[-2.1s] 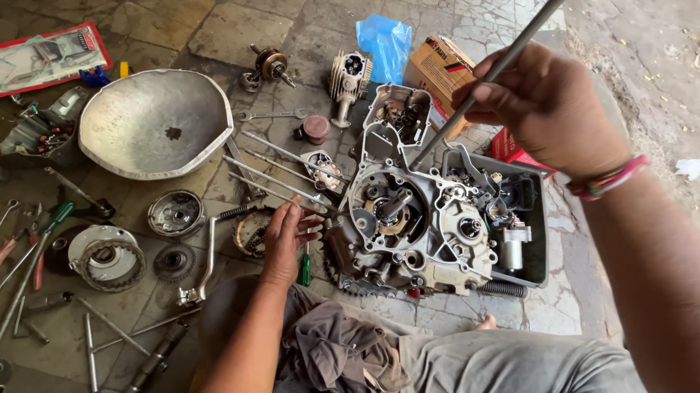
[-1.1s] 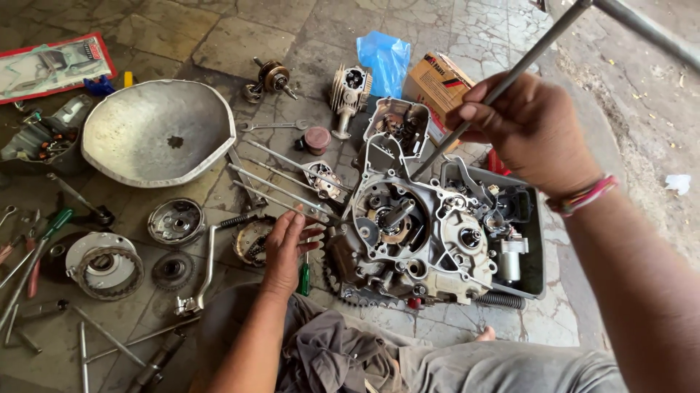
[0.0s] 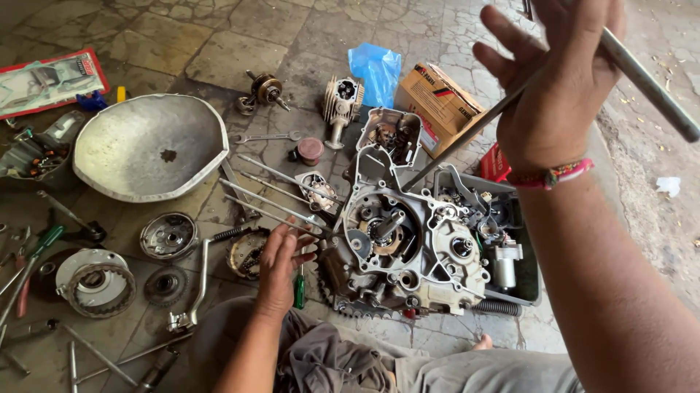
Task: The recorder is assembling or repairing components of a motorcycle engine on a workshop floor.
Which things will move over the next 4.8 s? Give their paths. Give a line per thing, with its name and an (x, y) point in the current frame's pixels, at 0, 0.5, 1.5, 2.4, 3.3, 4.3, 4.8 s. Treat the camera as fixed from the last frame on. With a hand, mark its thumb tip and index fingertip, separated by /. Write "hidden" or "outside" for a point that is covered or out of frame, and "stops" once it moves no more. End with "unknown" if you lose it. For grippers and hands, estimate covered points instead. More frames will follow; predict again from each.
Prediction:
metal T-handle socket wrench: (505, 104) (490, 100) (553, 272) (561, 295) (555, 246) (534, 247) (560, 248)
left hand: (292, 236)/(296, 217) (315, 232)/(282, 211) (310, 265)/(272, 238) (310, 263)/(276, 236) (330, 275)/(289, 238) (319, 257)/(293, 232) (317, 253)/(292, 228)
right hand: (592, 5)/outside (550, 16)/(515, 25) outside outside/(639, 162) (527, 211)/(509, 233) (567, 123)/(567, 82) (534, 280)/(463, 233)

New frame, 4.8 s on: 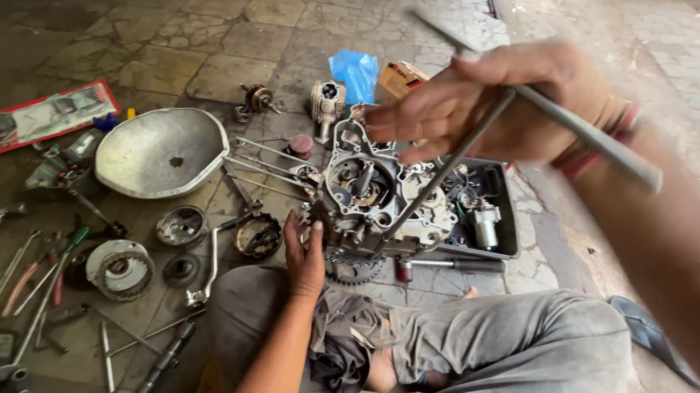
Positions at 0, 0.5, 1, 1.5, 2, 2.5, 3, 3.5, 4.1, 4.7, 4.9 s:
metal T-handle socket wrench: (462, 151) (445, 153) (430, 154) (446, 151) (447, 149) (457, 148) (453, 147) (447, 153) (420, 153) (400, 158) (384, 152)
dark grey cloth rag: (345, 336) (345, 336) (345, 336) (345, 336) (345, 336) (345, 336) (345, 336) (347, 337) (427, 194) (376, 259) (380, 264)
left hand: (316, 227)/(293, 211) (315, 225)/(291, 210) (322, 235)/(282, 211) (478, 162)/(467, 112) (489, 134)/(476, 113) (492, 141)/(464, 142) (475, 136)/(453, 142) (471, 149)/(447, 155) (432, 220)/(433, 188) (398, 162)/(377, 131) (409, 132)/(408, 134)
right hand: (441, 170)/(402, 158) (414, 103)/(394, 131) (479, 88)/(415, 90) (434, 176)/(437, 162) (425, 201)/(429, 188) (421, 201)/(419, 184) (417, 229)/(431, 238) (368, 332)/(359, 316) (445, 117)/(441, 109) (381, 209)/(400, 210) (374, 224)/(395, 217)

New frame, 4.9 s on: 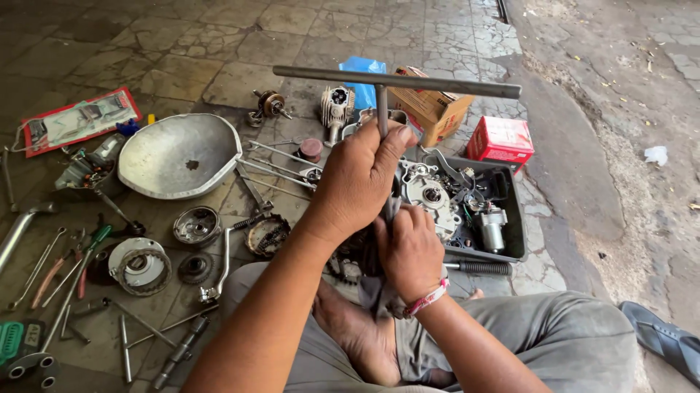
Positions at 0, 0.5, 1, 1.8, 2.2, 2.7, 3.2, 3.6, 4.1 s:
metal T-handle socket wrench: (384, 153) (398, 146) (408, 151) (411, 144) (402, 134) (407, 141) (435, 265) (434, 314) (451, 304)
dark grey cloth rag: (381, 262) (451, 303) (403, 195) (452, 255) (410, 168) (509, 177) (474, 284) (455, 344) (452, 363)
left hand: (405, 132)/(405, 135) (415, 144)/(416, 153) (421, 192)/(415, 166) (425, 143)/(425, 144) (462, 162)/(433, 136) (425, 138)/(418, 125) (430, 281)/(423, 275) (417, 356)/(418, 340) (414, 337)/(411, 312)
right hand: (375, 222)/(395, 216) (483, 247)/(468, 265) (415, 118)/(419, 105) (471, 224)/(467, 215) (369, 86)/(352, 38) (594, 148)/(585, 104) unknown

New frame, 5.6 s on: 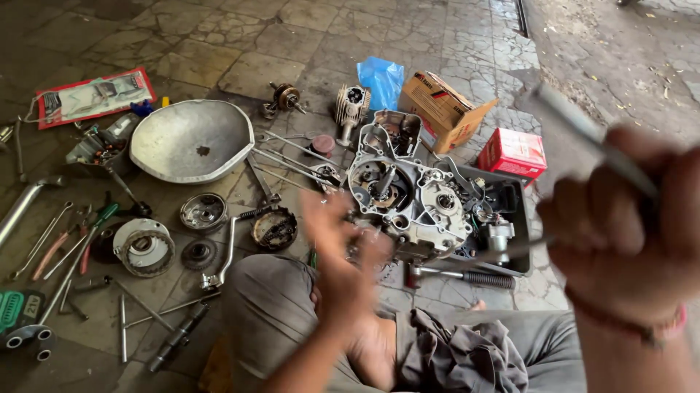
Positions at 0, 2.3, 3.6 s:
metal T-handle socket wrench: (536, 242) (480, 198) (480, 86)
left hand: (378, 238)/(311, 195) (309, 181)/(300, 189) (311, 188)/(305, 190)
right hand: (690, 167)/(611, 156) (522, 126)/(526, 143) outside

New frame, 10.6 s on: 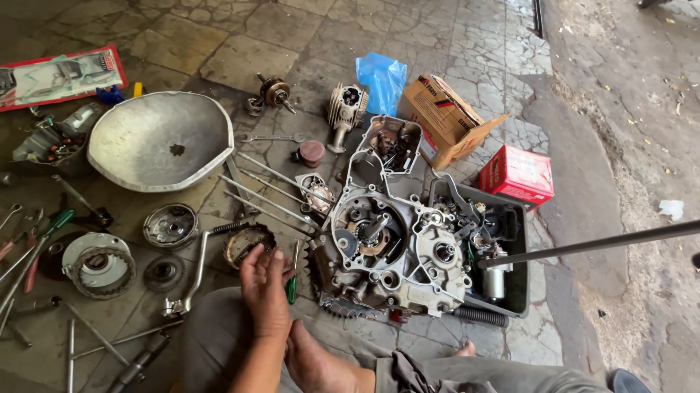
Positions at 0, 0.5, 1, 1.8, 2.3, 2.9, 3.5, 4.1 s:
metal T-handle socket wrench: hidden hidden (602, 220) (597, 228) (601, 226) (599, 227) (605, 232) (593, 231)

